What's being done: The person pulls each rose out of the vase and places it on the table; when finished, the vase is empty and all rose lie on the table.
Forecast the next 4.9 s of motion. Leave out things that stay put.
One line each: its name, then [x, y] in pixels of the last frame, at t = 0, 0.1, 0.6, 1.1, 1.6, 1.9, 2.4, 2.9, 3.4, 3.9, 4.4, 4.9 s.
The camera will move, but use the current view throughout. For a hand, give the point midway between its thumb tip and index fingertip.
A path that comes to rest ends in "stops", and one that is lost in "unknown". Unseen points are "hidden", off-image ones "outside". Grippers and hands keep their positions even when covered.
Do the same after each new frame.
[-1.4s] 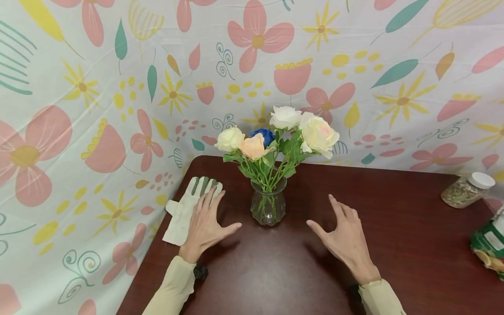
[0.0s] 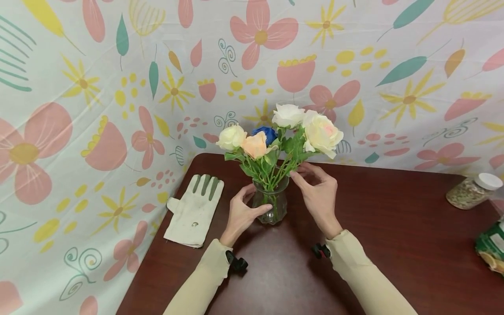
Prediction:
large cream rose: [322, 135] [322, 135] [323, 133] [325, 126] [326, 124] [329, 124] [331, 124] [342, 119] [360, 109] [409, 86] [495, 61] [503, 76]
right hand: [302, 168] [300, 167] [298, 164] [303, 159] [307, 154] [309, 155] [310, 153] [315, 148] [326, 141] [357, 123] [407, 108] [431, 118]

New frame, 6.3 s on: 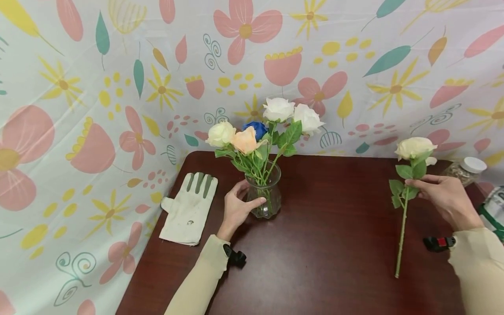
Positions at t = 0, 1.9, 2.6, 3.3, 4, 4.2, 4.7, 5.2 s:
large cream rose: [415, 149] [409, 175] stops
right hand: [413, 180] [427, 202] [436, 181] [381, 171] [315, 167] [301, 164] [284, 160] [281, 159]

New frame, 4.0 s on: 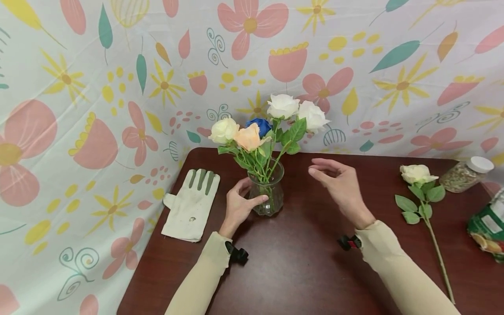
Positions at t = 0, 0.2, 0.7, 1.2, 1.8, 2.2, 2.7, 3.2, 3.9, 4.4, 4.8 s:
white rose: [312, 116] [312, 116] [313, 115] [316, 120] [326, 119] [331, 114] [345, 106] [368, 98] [408, 86] [453, 79] [478, 73]
right hand: [319, 166] [304, 162] [288, 157] [284, 156] [288, 152] [291, 149] [298, 141] [311, 131] [335, 121] [362, 114] [380, 114]

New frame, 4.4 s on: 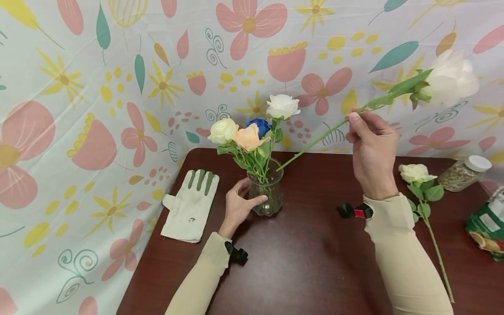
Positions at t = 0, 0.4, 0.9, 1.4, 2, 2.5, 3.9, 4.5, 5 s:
white rose: [451, 79] [476, 73] [464, 83] [446, 103] [428, 134] hidden [388, 169] stops
right hand: [361, 114] [379, 114] [388, 129] [399, 148] [408, 174] unknown

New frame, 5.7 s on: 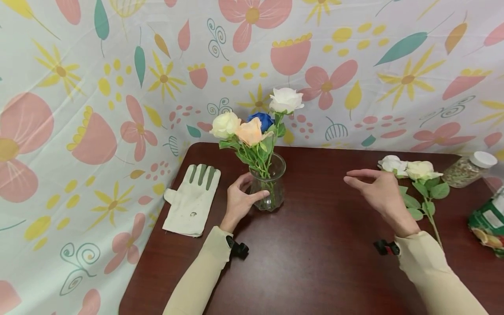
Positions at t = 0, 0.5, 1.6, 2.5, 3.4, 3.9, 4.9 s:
white rose: [286, 100] [286, 100] [286, 100] [287, 96] [307, 81] [324, 70] [378, 53]
right hand: [353, 176] [316, 166] [281, 143] [282, 140] [292, 130] [301, 122] [335, 109]

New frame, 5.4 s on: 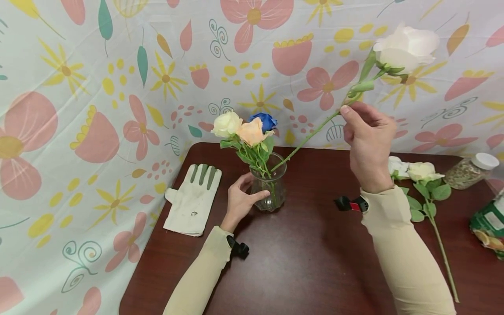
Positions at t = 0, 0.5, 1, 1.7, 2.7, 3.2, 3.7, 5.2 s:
white rose: [406, 48] [440, 46] [453, 51] [445, 75] [399, 132] [379, 148] [370, 159] [366, 167]
right hand: [352, 106] [373, 104] [390, 108] [399, 127] [392, 169] [384, 180] [382, 188] [381, 196]

